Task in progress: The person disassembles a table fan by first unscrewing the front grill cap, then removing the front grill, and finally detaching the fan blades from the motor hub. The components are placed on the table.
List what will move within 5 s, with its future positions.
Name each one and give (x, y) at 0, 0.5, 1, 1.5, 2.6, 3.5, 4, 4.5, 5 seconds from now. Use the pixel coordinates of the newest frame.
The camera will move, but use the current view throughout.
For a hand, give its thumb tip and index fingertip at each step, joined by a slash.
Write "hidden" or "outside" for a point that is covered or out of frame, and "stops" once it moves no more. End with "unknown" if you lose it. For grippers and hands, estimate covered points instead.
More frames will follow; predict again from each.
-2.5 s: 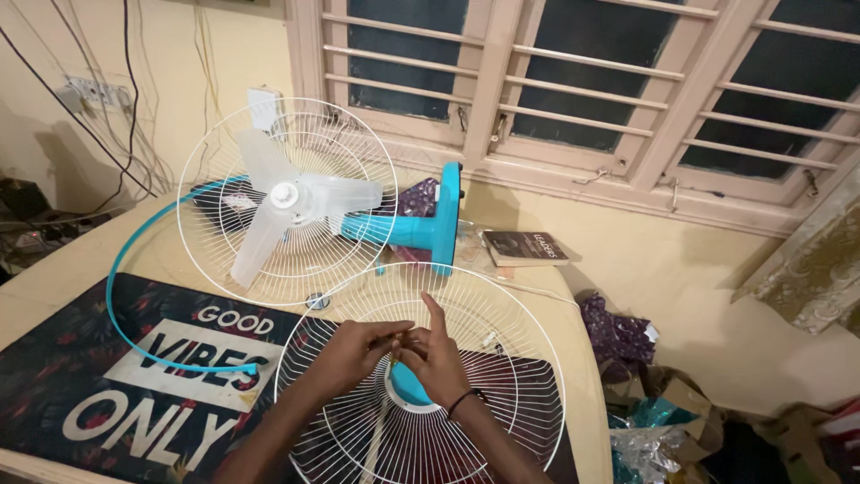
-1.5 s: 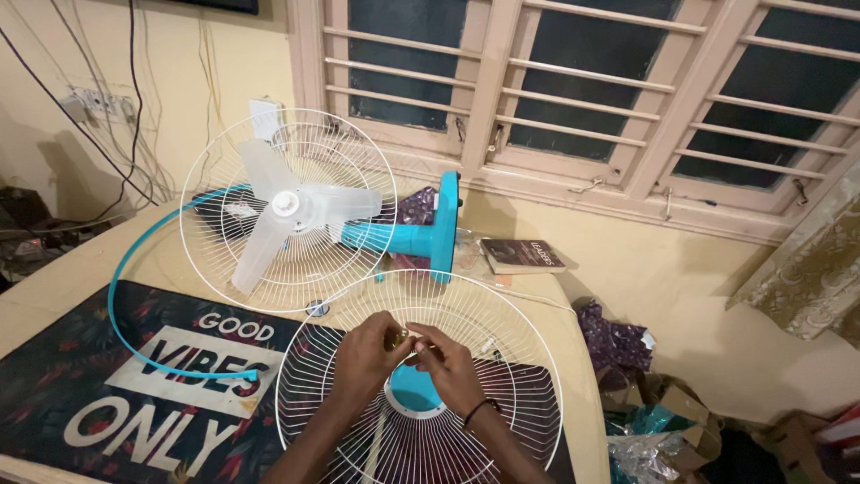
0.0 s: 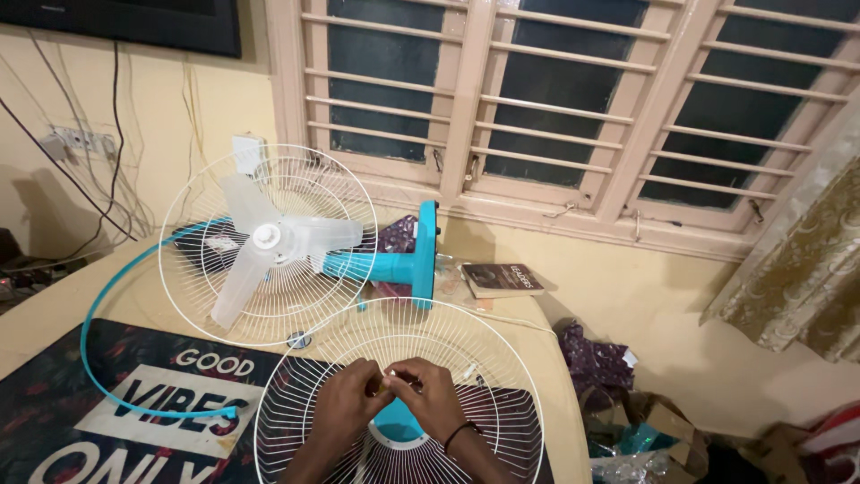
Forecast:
left hand: (394, 391)/(374, 386) (397, 390)/(375, 391) (402, 393)/(381, 390) (401, 394)/(383, 386) (369, 424)/(370, 395) (363, 437)/(367, 406) stops
right hand: (388, 381)/(391, 371) (396, 373)/(389, 361) (405, 374)/(398, 360) (403, 372)/(394, 354) (394, 371)/(399, 352) (388, 365)/(402, 354) (385, 368)/(397, 358) (375, 370)/(372, 359) (378, 372)/(369, 358)

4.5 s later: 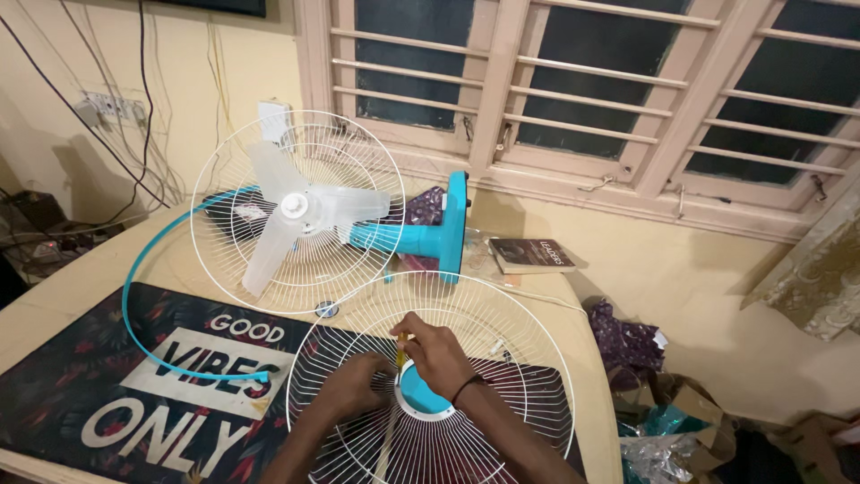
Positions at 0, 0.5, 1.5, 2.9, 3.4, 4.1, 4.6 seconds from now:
left hand: (387, 407)/(390, 376) (391, 404)/(393, 376) (393, 404)/(394, 376) (411, 411)/(397, 351) (409, 410)/(391, 346) (409, 410)/(393, 347) (408, 411)/(397, 355)

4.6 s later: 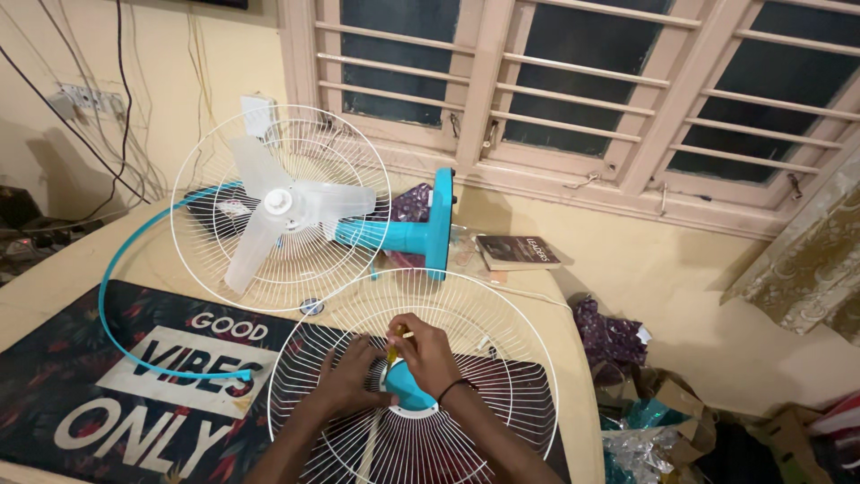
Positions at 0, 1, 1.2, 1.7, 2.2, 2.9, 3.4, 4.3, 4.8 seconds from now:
yellow screwdriver: (391, 358) (442, 339) (441, 360) (438, 377) (443, 378) (456, 370) (462, 376) hidden hidden
left hand: (395, 408)/(385, 352) (385, 393)/(385, 356) (382, 383)/(390, 371) (380, 387)/(382, 384) (381, 379)/(380, 375) (391, 355)/(390, 351) (395, 349)/(394, 349) (420, 359)/(420, 365) (422, 364)/(421, 374)
right hand: (391, 338)/(391, 331) (456, 336)/(460, 334) (454, 357)/(459, 358) (455, 395)/(453, 382) (454, 396)/(444, 368) (462, 391)/(461, 361) (461, 398)/(468, 386) (423, 384)/(414, 354) (429, 370)/(425, 362)

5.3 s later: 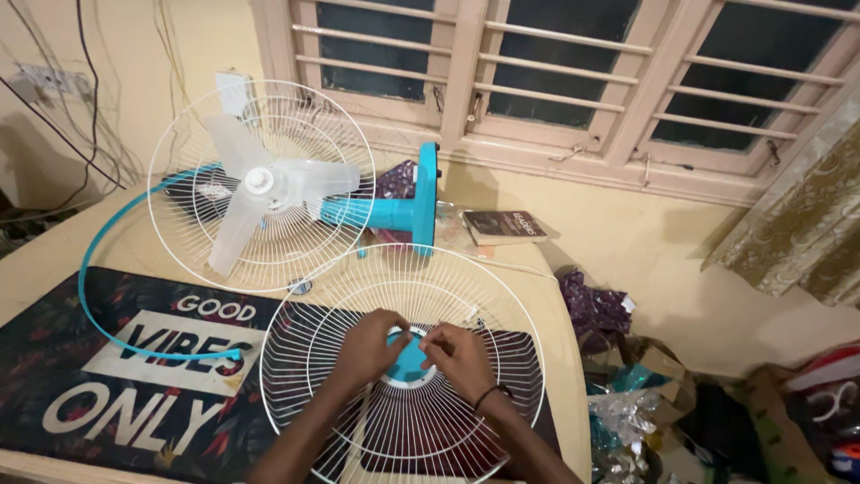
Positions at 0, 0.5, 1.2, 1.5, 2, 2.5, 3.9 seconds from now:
left hand: (410, 337)/(403, 329) (420, 398)/(399, 321) (419, 396)/(399, 327) (418, 397)/(399, 327) (417, 397)/(399, 327) (414, 394)/(397, 323) (397, 358)/(380, 315)
right hand: (423, 345)/(423, 345) (457, 343)/(453, 340) (563, 343)/(566, 338) (542, 359)/(544, 355) (534, 361)/(536, 353) (534, 351)/(537, 341) (449, 336)/(453, 322)

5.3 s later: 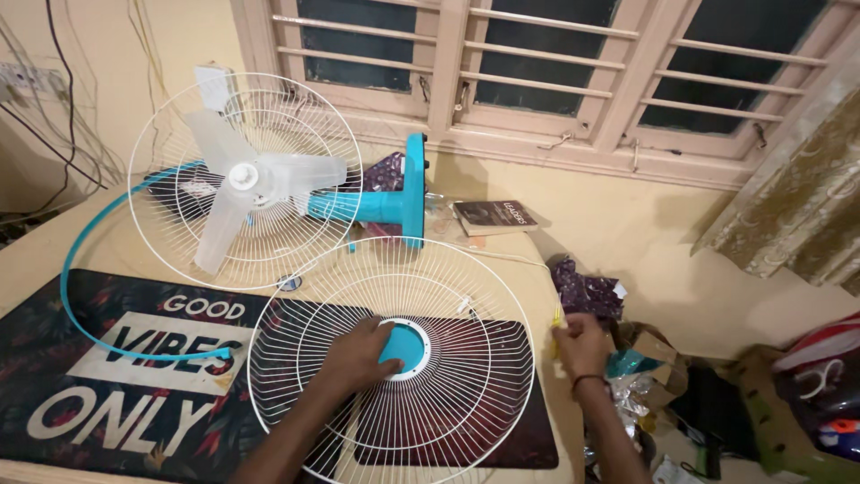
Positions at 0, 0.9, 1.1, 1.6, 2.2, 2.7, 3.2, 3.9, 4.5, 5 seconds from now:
yellow screwdriver: (558, 323) (511, 348) stops
white wire front grill: (396, 351) (396, 351) (396, 351) (396, 351) (404, 347) (416, 323) (418, 328) (408, 331) (394, 341) (396, 345)
round blue grill cap: (399, 350) (399, 350) (399, 350) (399, 350) (399, 350) (399, 350) (403, 347) (255, 310) (274, 290) (364, 328)
left hand: (399, 367)/(388, 322) (403, 367)/(390, 321) (401, 368)/(388, 317) (374, 362)/(366, 317) (278, 316)/(253, 310) (326, 352)/(323, 336) (389, 376)/(377, 343) (270, 332)/(219, 296) (290, 323)/(242, 278) (365, 368)/(349, 299)
right hand: (555, 329)/(567, 323) (522, 334)/(527, 333) (536, 325)/(537, 328) (511, 330)/(519, 328) (527, 322)/(521, 325) (547, 325)/(539, 322) (545, 326)/(540, 327) (537, 329)/(530, 330) (521, 329)/(515, 331) (521, 331)/(515, 334)

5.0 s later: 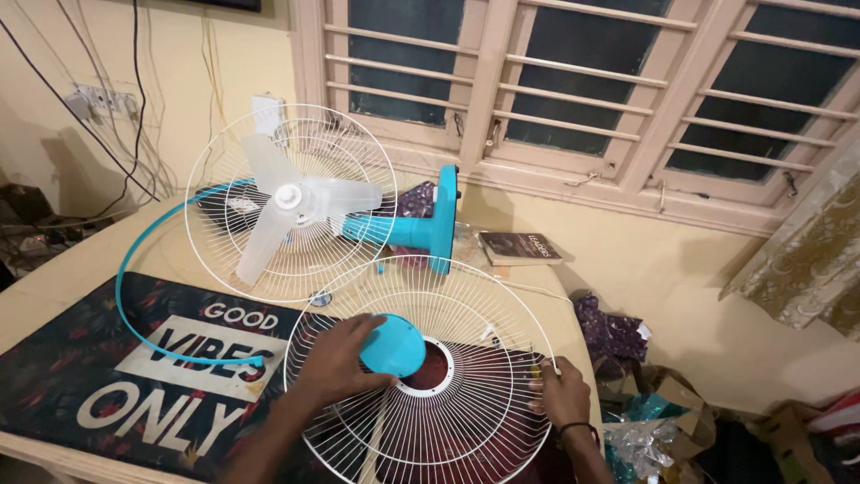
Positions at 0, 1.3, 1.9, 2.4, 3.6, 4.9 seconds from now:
white wire front grill: (421, 367) (422, 371) (421, 371) (425, 367) (374, 353) (399, 356)
round blue grill cap: (392, 347) (398, 350) (396, 349) (399, 343) (345, 334) (373, 333)
left hand: (392, 385)/(380, 317) (395, 379)/(383, 320) (319, 328)/(298, 315) (304, 342)/(305, 334) (211, 334)/(237, 341) (271, 350)/(281, 352)
right hand: (546, 363)/(540, 366) (539, 369)/(548, 373) (545, 373)/(549, 371) (553, 370)/(551, 359) (503, 349)/(500, 338) (525, 368)/(522, 356)

